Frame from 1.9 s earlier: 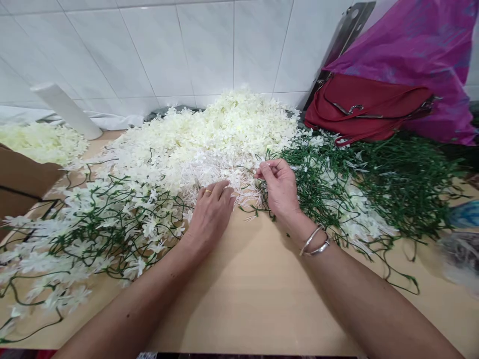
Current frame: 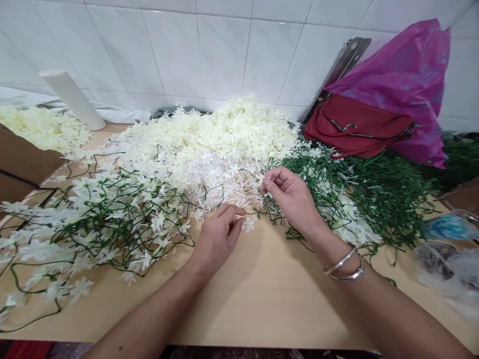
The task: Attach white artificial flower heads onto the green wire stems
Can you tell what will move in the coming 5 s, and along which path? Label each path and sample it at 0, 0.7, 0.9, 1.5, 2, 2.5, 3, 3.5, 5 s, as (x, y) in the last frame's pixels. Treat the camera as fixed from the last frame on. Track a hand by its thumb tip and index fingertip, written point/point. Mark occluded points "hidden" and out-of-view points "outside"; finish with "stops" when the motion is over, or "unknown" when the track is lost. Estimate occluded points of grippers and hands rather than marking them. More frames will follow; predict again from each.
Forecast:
left hand: (241, 218)/(247, 219) (227, 202)/(226, 197) (227, 203)/(228, 197) (225, 199)/(220, 177) (248, 221)/(263, 211) (236, 195)/(239, 175) (207, 159)/(207, 162) (235, 193)/(235, 195) (248, 203)/(242, 197)
right hand: (262, 180)/(265, 183) (257, 214)/(255, 218) (253, 217)/(252, 223) (253, 219)/(253, 226) (255, 216)/(260, 227) (254, 217)/(255, 226) (255, 217)/(254, 223) (256, 217)/(255, 223) (271, 204)/(269, 206)

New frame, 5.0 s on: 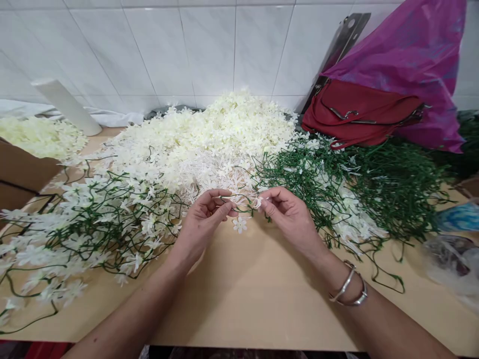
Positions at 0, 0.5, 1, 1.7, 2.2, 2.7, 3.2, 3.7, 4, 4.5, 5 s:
white flower head: (239, 224) (239, 224) (239, 224) (239, 224) (239, 224) (239, 224) (239, 224) (239, 224) (239, 224) (238, 216) (236, 207)
white flower head: (258, 201) (249, 220) (252, 214) (248, 219) (244, 218) (246, 217) (247, 219) (238, 209) hidden hidden hidden
green wire stem: (241, 209) (239, 226) (234, 226) (233, 237) (232, 238) (233, 240) (233, 240) (224, 232) (223, 222) hidden hidden
left hand: (235, 202)/(231, 195) (240, 216)/(243, 211) (240, 208)/(235, 213) (247, 218)/(244, 221) (244, 216)/(243, 222) (247, 217)/(245, 223) (245, 216)/(243, 223) (235, 209)/(232, 216) (218, 206)/(218, 207) (242, 220)/(250, 218) (228, 208)/(232, 208)
right hand: (260, 201)/(260, 203) (248, 216)/(250, 219) (251, 211)/(253, 211) (246, 217)/(252, 221) (243, 216)/(249, 221) (245, 216)/(247, 218) (244, 216)/(249, 219) (244, 215)/(249, 215) (243, 224)/(240, 220) (245, 216)/(251, 216) (256, 224)/(251, 230)

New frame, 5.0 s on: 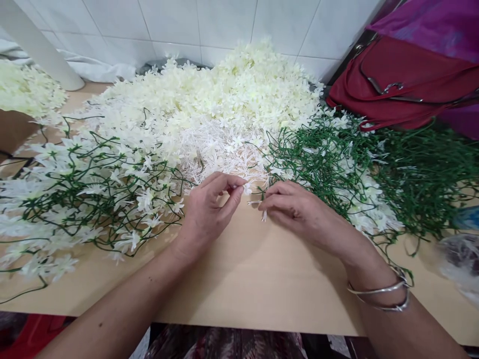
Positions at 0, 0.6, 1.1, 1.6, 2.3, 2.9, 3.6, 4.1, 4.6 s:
white flower head: (247, 187) (253, 185) (260, 193) (260, 196) (264, 195) (264, 198) (271, 189) (272, 198) (267, 199)
green wire stem: hidden hidden hidden hidden hidden hidden (231, 202) (255, 196) (258, 198)
white plastic stamen: (264, 214) (267, 192) (268, 195) (265, 196) (271, 201) (272, 202) (278, 189) (281, 193) (276, 193)
left hand: (238, 188)/(243, 188) (250, 190)/(248, 182) (260, 197)/(260, 189) (259, 198)/(262, 194) (257, 201)/(256, 196) (264, 196)/(262, 196) (230, 204)/(227, 206) (252, 197)/(251, 197) (257, 202)/(258, 201)
right hand: (268, 208)/(261, 214) (268, 195)/(273, 195) (268, 196)/(271, 203) (268, 197)/(269, 205) (271, 196)/(266, 199) (268, 199)/(271, 203) (273, 189)/(274, 188) (270, 196)/(272, 196) (269, 199)/(268, 197)

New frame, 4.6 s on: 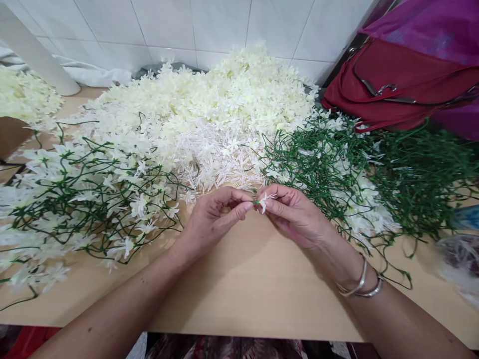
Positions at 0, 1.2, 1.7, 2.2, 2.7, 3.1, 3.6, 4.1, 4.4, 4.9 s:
white flower head: (263, 203) (254, 209) (258, 200) (255, 208) (255, 213) (257, 207) (216, 192) (179, 178) stops
white plastic stamen: (271, 197) (260, 205) (264, 198) (264, 199) (264, 200) (264, 201) hidden hidden hidden hidden
green wire stem: hidden hidden hidden hidden hidden hidden hidden hidden (260, 194) (240, 230)
left hand: (252, 206)/(253, 205) (251, 208)/(248, 215) (249, 206)/(249, 207) (250, 209)/(250, 214) (251, 212)/(250, 217) (252, 207)/(250, 214) (206, 174)/(225, 170) (232, 183)/(231, 179) (236, 189)/(237, 184) (235, 195)/(242, 187)
right hand: (264, 203)/(263, 201) (251, 207)/(257, 209) (256, 205)/(254, 194) (253, 204)/(259, 208) (252, 209)/(259, 213) (256, 205)/(259, 205) (266, 189)/(264, 192) (262, 192)/(259, 195) (267, 192)/(264, 194) (245, 219)/(248, 220)

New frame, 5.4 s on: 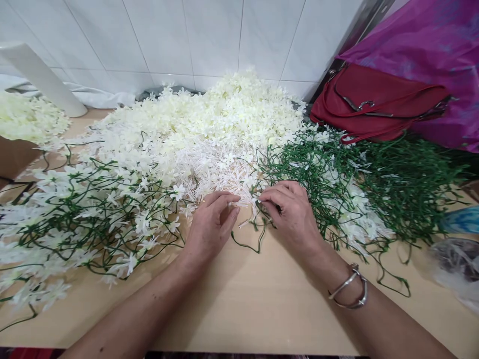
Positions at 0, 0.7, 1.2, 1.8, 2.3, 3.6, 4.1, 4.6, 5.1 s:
white flower head: hidden (228, 200) (234, 199) (247, 208) (250, 205) (259, 205) (259, 205) (259, 205) (256, 209)
left hand: (236, 208)/(241, 202) (225, 192)/(225, 188) (231, 198)/(228, 192) (247, 211)/(242, 203) (246, 215)/(246, 206) (234, 203)/(230, 200) (234, 204)/(235, 206) (244, 208)/(246, 208) (244, 210)/(246, 213)
right hand: (265, 197)/(258, 200) (250, 215)/(244, 216) (258, 208)/(253, 213) (254, 211)/(255, 211) (254, 210)/(249, 201) (262, 204)/(264, 207) (240, 230)/(239, 243) (258, 202)/(260, 203) (254, 206)/(257, 207)

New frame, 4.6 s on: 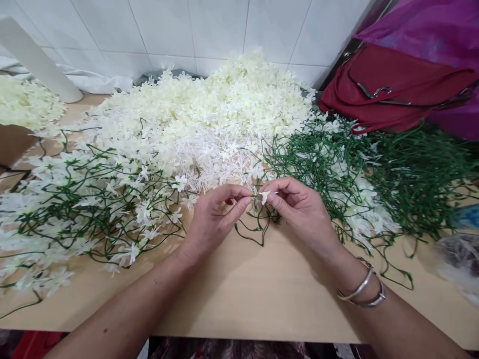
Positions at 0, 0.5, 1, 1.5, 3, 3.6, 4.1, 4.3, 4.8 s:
white flower head: (264, 196) (262, 201) (260, 203) (255, 204) (254, 207) (238, 204) (243, 243) stops
green wire stem: (256, 240) (256, 240) (256, 240) (256, 240) (256, 240) (251, 239) (255, 201) (246, 197) hidden
green wire stem: (245, 223) (245, 231) (246, 229) (244, 233) (241, 234) (219, 233) (239, 233) (236, 229) (217, 220)
left hand: (248, 199)/(251, 200) (249, 201)/(251, 204) (250, 202)/(250, 205) (250, 205)/(246, 207) (250, 206)/(251, 208) (229, 204)/(228, 205) (245, 212)/(245, 214) (248, 205)/(246, 213) (217, 173)/(221, 169)
right hand: (264, 193)/(266, 194) (260, 197)/(262, 199) (258, 199)/(261, 201) (254, 203)/(256, 205) (251, 204)/(254, 204) (245, 245)/(252, 237) (265, 197)/(267, 204) (251, 210)/(252, 215) (270, 186)/(265, 188)

